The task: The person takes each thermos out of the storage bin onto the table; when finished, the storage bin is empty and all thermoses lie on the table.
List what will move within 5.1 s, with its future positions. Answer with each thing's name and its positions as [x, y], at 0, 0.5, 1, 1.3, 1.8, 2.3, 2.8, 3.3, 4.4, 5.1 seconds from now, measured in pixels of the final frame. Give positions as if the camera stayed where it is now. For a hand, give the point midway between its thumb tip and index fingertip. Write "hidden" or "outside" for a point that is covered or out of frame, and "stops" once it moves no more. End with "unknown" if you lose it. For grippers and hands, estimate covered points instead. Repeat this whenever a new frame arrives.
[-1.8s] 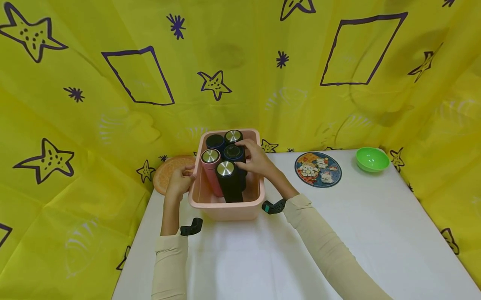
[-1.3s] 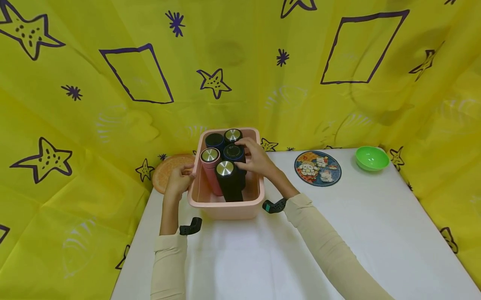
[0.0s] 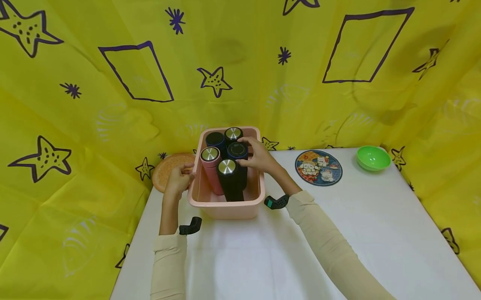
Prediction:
navy blue thermos with dark lid: [240, 160] [240, 159] [240, 157] [241, 152] [243, 141] [258, 125] [274, 127] [282, 140] [284, 159] [285, 165]
right hand: [242, 151] [240, 148] [241, 144] [243, 139] [248, 120] [265, 102] [281, 102] [288, 118] [290, 142] [291, 148]

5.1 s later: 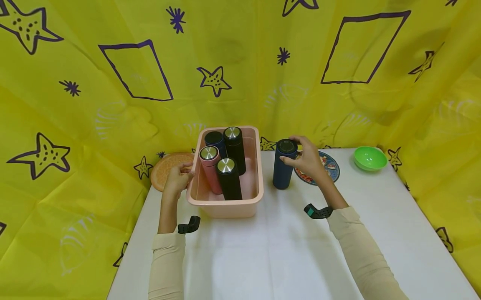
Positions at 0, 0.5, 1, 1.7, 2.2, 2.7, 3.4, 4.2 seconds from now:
right hand: [290, 148] [290, 151] [291, 149] [291, 149] [291, 149] [291, 150] [290, 143] [270, 137]

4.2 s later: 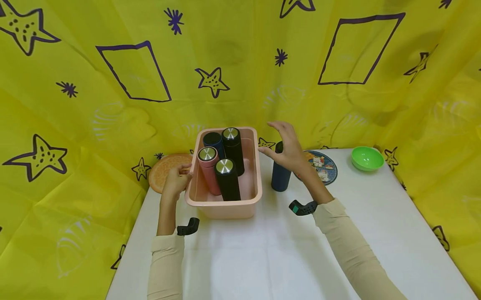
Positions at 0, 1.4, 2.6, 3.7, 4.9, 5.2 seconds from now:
large black thermos with silver lid: [228, 180] [228, 180] [228, 180] [228, 180] [229, 174] [230, 169]
right hand: [268, 137] [233, 161] [228, 171] [228, 172] [229, 160] [230, 153]

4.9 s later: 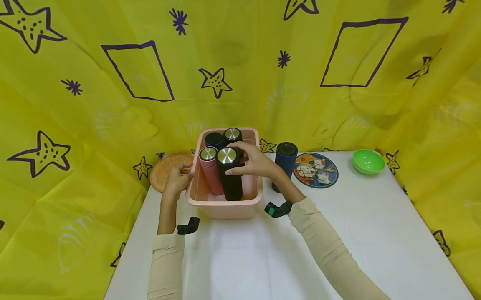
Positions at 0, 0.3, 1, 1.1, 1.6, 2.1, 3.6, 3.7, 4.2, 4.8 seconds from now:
large black thermos with silver lid: [230, 174] [231, 169] [240, 156] [244, 154] [271, 149] [287, 158] [304, 174] stops
right hand: [231, 160] [232, 153] [243, 137] [247, 134] [275, 128] [292, 138] [313, 158] stops

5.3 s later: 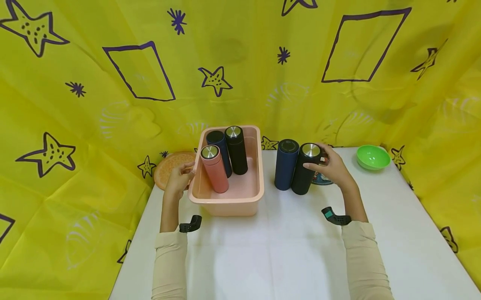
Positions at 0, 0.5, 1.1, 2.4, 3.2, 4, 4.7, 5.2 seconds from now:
right hand: [313, 154] [315, 153] [323, 138] [262, 121] [240, 130] [242, 132] [239, 134] [235, 136]

